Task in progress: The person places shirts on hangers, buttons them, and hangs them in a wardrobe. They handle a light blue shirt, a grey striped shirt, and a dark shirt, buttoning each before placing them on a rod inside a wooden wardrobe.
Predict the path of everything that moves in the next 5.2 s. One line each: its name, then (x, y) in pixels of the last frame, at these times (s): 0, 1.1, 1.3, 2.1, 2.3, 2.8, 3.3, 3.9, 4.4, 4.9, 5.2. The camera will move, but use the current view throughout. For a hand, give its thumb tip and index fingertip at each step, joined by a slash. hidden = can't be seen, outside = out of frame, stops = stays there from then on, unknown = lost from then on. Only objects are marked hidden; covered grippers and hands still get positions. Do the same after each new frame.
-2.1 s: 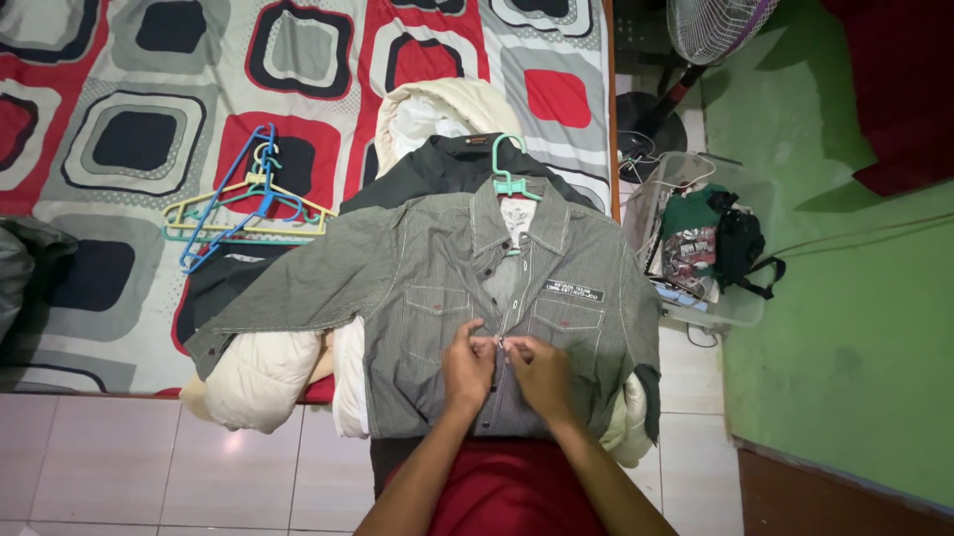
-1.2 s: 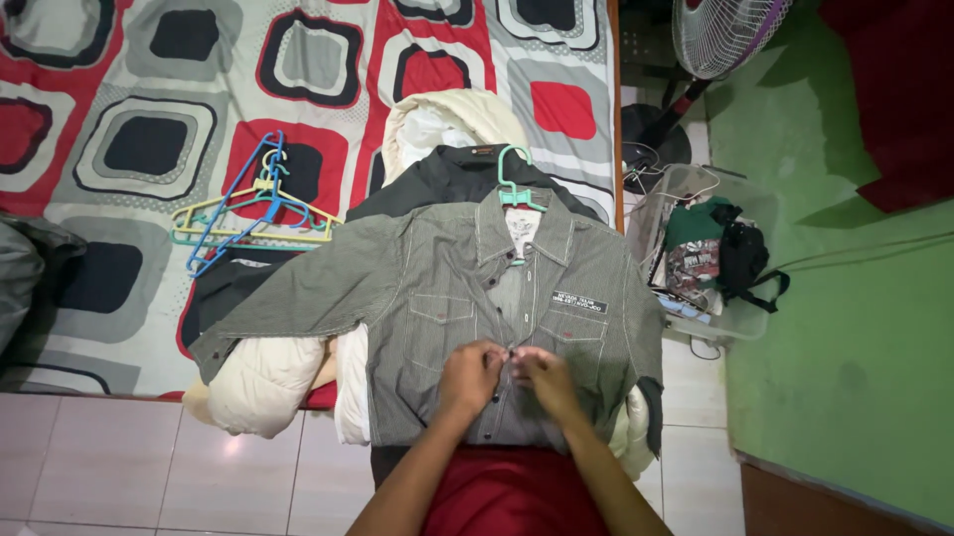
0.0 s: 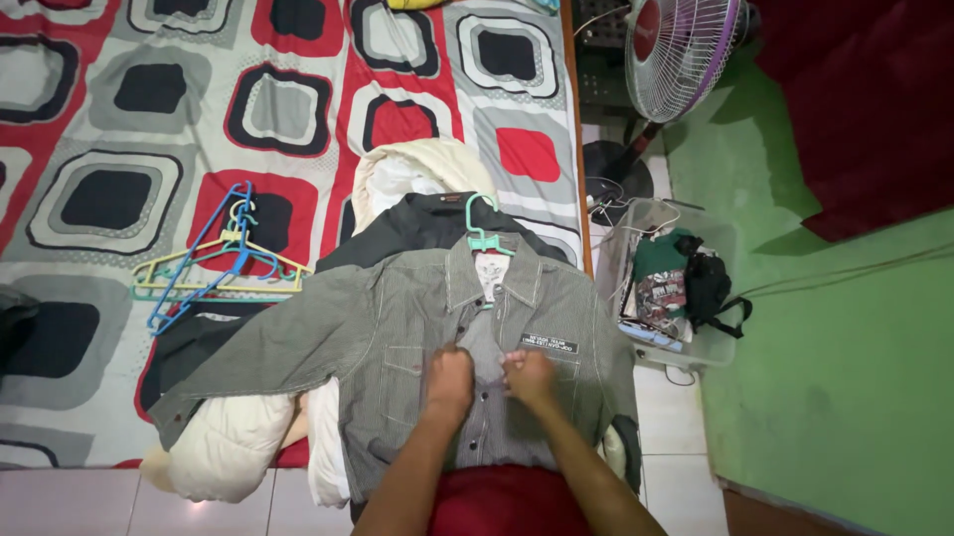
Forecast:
left hand: (462, 381)/(463, 376) (459, 363)/(459, 370) (473, 345)/(476, 346) (475, 349)/(478, 345) (496, 345)/(494, 345) (478, 344)/(474, 343) (475, 355)/(475, 356) (486, 359)/(488, 362) (499, 354)/(491, 358) (483, 332)/(469, 316) (481, 329)/(463, 328)
right hand: (506, 365)/(505, 362) (493, 351)/(497, 350) (490, 352)/(491, 348) (488, 357)/(489, 347) (490, 356)/(495, 341) (483, 352)/(488, 343) (488, 356)/(485, 348) (507, 340)/(506, 344) (499, 348)/(510, 341) (498, 347)/(510, 345) (497, 344)/(510, 349)

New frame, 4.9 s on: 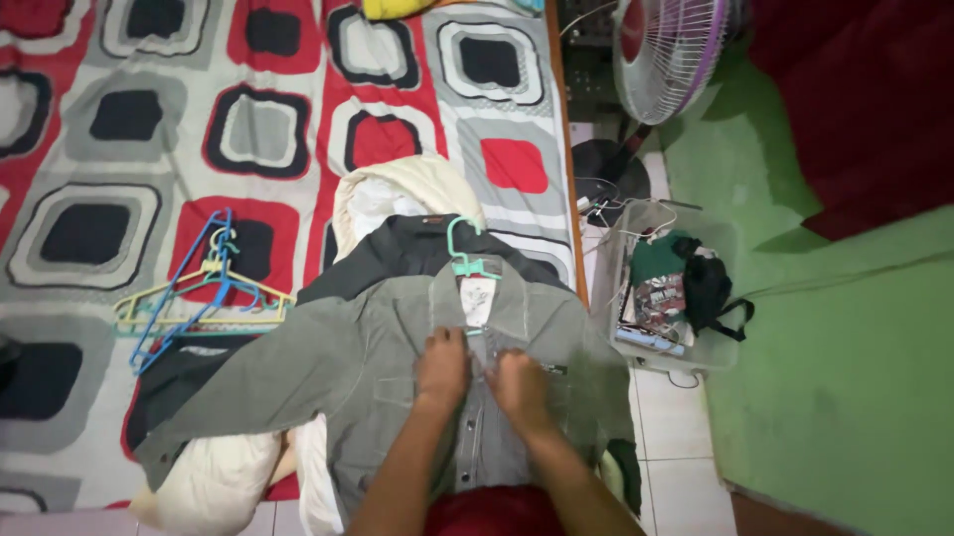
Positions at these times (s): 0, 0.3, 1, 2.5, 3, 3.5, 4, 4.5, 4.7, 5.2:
left hand: (472, 356)/(457, 340) (470, 353)/(452, 352) (449, 365)/(450, 368) (472, 333)/(472, 334) (471, 335)/(474, 334) (472, 335)/(474, 336) (472, 340)/(474, 338) (466, 330)/(471, 337) stops
right hand: (487, 372)/(501, 369) (487, 367)/(501, 372) (505, 346)/(497, 354) (482, 335)/(487, 330) (483, 334)/(485, 331) (482, 339)/(484, 331) (480, 339)/(483, 334) (478, 336)/(480, 329) (475, 334)/(480, 329) (481, 341)/(479, 336)

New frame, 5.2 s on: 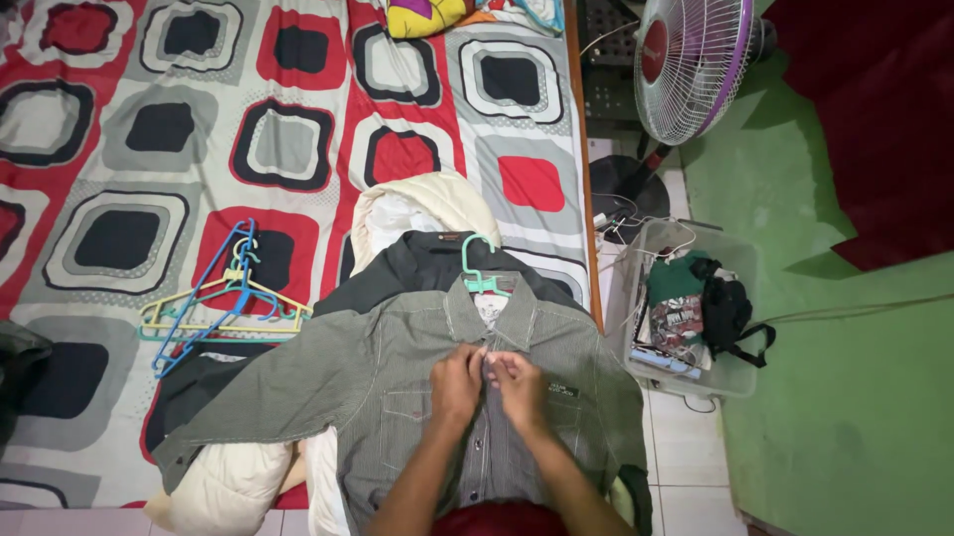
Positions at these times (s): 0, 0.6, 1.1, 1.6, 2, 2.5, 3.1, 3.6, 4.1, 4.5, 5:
left hand: (480, 351)/(482, 354) (485, 356)/(484, 358) (498, 371)/(491, 370) (488, 340)/(493, 332) (472, 338)/(473, 332) (482, 312)/(479, 316) (480, 314)/(486, 320) (481, 317)/(490, 324) (497, 314)/(496, 319) (497, 316)/(496, 323) (516, 311)/(494, 330)
right hand: (492, 361)/(490, 356) (492, 355)/(486, 355) (493, 344)/(502, 329) (508, 358)/(518, 352) (515, 355)/(517, 349) (506, 330)/(519, 334) (495, 325)/(500, 328) (491, 326)/(503, 329) (496, 331)/(502, 320) (500, 328)/(503, 323) (506, 319)/(496, 345)

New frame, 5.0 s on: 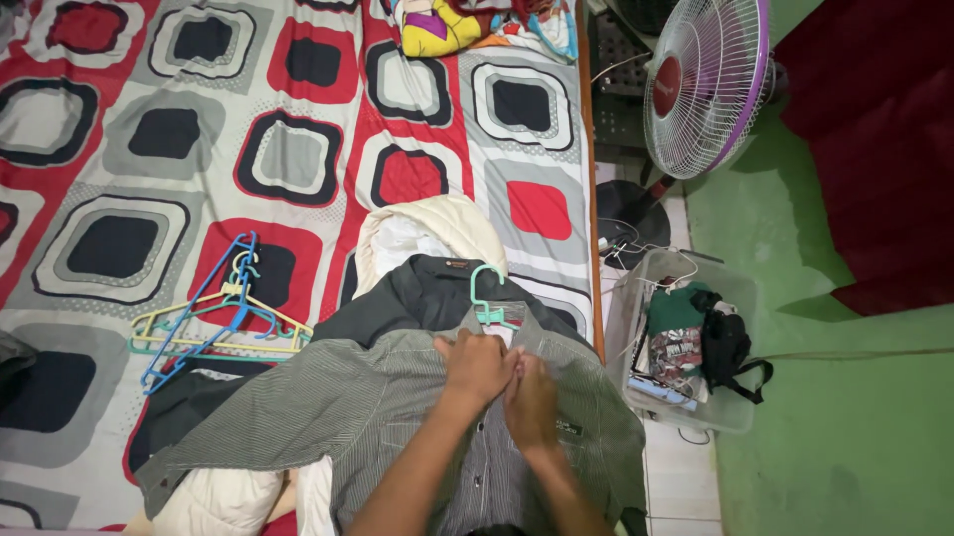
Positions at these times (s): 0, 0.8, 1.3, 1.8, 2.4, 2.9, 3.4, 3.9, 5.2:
grey striped button-up shirt: (481, 429) (482, 430) (482, 429) (481, 424) (481, 423) (476, 425) (432, 497) outside hidden
mint green plastic hanger: (490, 314) (490, 314) (490, 314) (490, 314) (487, 314) (482, 314) (414, 386) outside hidden
left hand: (523, 347)/(499, 365) (506, 367)/(518, 371) (507, 366)/(512, 346) (456, 335)/(447, 311) (439, 350)/(443, 338) (431, 336)/(435, 327) (362, 402)/(368, 373) outside unknown
right hand: (513, 356)/(501, 381) (515, 371)/(501, 398) (514, 364)/(508, 360) (505, 381)/(505, 368) (543, 334)/(538, 321) (505, 338)/(508, 324) (473, 367)/(476, 354) outside unknown

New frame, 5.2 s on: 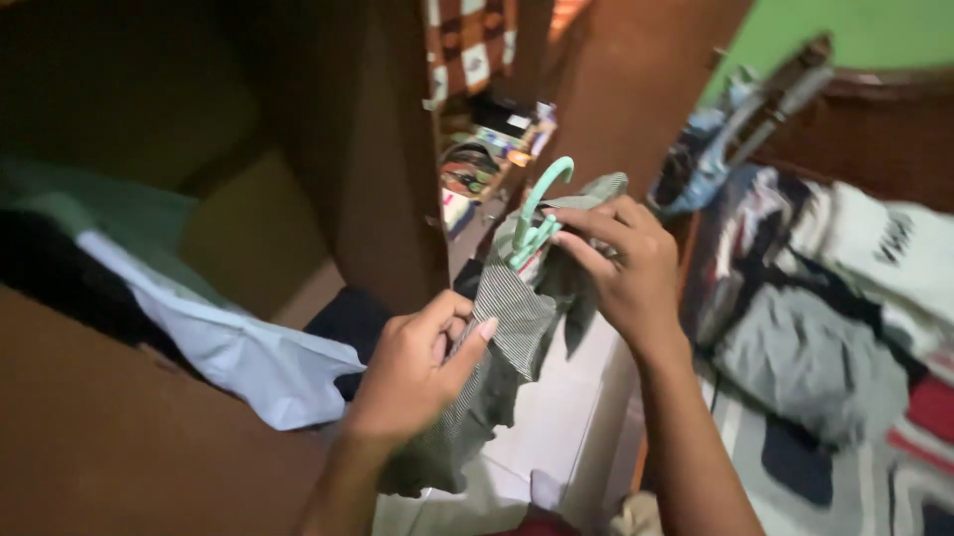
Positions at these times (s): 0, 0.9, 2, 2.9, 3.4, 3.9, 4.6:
grey striped button-up shirt: (484, 350) (480, 318) (331, 292) (257, 281) (248, 286) (268, 290) (306, 281)
mint green plastic hanger: (529, 238) (408, 189) (181, 133) (28, 72) (21, 109) (73, 124) (129, 127)
left hand: (491, 327)/(466, 340) (426, 273)/(431, 306) (201, 170)/(206, 199) (84, 156)/(81, 168) (83, 183)/(70, 201) (114, 187)/(106, 207) (207, 207)/(183, 208)
right hand: (554, 233)/(554, 210) (449, 248)/(482, 267) (410, 244)/(428, 257) (379, 183)/(400, 207) (368, 171)/(360, 182) (365, 180)/(357, 190) (376, 183)/(367, 193)

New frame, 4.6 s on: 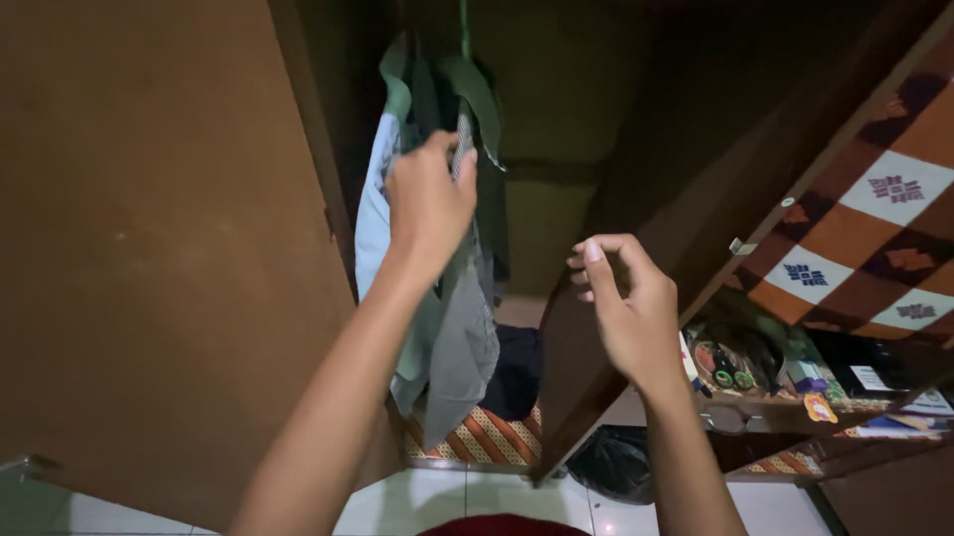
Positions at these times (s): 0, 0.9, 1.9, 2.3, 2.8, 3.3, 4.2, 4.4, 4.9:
grey striped button-up shirt: (468, 268) (442, 196) hidden hidden hidden hidden hidden hidden hidden
left hand: (468, 155)/(459, 145) (524, 334)/(546, 328) unknown
right hand: (594, 248)/(579, 250) (678, 426)/(650, 420) unknown

